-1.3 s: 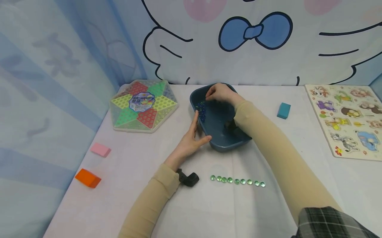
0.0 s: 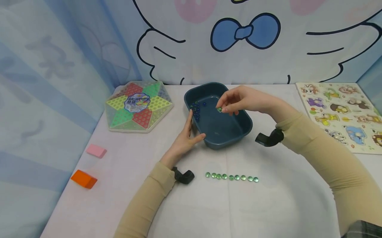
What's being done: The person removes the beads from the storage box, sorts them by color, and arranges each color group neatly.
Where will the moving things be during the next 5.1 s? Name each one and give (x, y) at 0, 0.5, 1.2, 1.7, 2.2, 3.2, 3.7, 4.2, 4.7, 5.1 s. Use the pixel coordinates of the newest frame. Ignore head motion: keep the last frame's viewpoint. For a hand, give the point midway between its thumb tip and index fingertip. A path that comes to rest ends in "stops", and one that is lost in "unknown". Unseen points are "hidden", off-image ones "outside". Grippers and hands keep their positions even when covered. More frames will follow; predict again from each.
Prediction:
green glass bead: (220, 110) (243, 138) (262, 174) (263, 177) stops
right hand: (221, 110) (245, 139) (263, 174) (264, 178) (263, 178) (256, 163) (231, 134) (202, 98) (197, 102) (197, 106)

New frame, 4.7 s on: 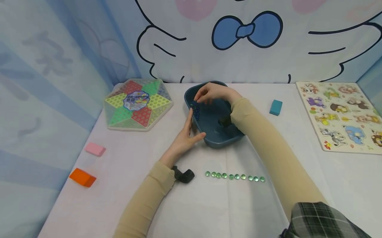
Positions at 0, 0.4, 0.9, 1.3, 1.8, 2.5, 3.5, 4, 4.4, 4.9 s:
green glass bead: hidden hidden hidden hidden hidden (202, 96) (245, 120) (264, 154) (270, 172) (270, 178)
right hand: (198, 101) (197, 105) (195, 106) (195, 107) (194, 107) (203, 96) (246, 119) (265, 153) (270, 171) (269, 177)

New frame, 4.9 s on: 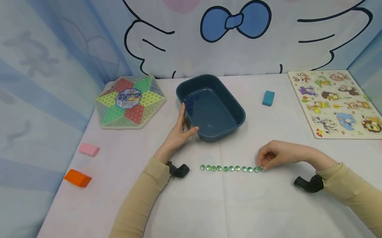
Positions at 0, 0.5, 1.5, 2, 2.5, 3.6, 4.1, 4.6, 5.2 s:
right hand: (261, 168) (261, 168) (253, 153) (215, 109) (186, 87) (185, 97) stops

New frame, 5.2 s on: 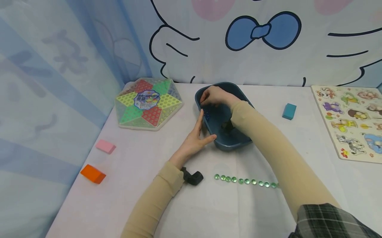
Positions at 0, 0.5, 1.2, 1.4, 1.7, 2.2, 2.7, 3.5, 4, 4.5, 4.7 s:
green glass bead: (202, 105) (209, 99) (253, 122) (265, 131) (281, 145) (294, 174) (290, 184) stops
right hand: (203, 104) (210, 98) (253, 121) (266, 131) (282, 145) (296, 173) (289, 182) (293, 180) (269, 146) (222, 102) (214, 98)

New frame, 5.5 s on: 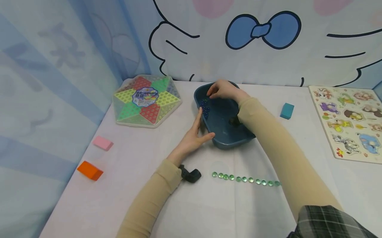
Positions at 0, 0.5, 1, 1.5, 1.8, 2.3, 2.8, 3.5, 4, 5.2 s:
green glass bead: hidden hidden (207, 100) (208, 99) (212, 89) (231, 89) (263, 130) (297, 180) (294, 183) (293, 183)
right hand: (210, 97) (208, 99) (208, 100) (209, 98) (214, 90) (232, 90) (263, 131) (297, 179) (293, 181) (269, 140)

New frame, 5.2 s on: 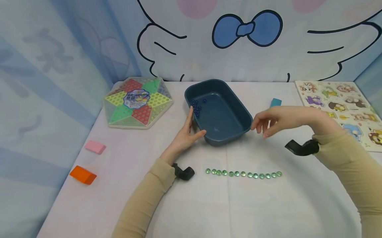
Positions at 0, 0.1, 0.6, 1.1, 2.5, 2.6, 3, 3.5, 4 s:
blue glass bead: hidden hidden hidden hidden (197, 107) (199, 104) (206, 114) (208, 154) (210, 182)
right hand: (256, 134) (248, 128) (210, 101) (198, 113) (200, 107) (201, 105) (207, 115) (210, 155) (211, 182)

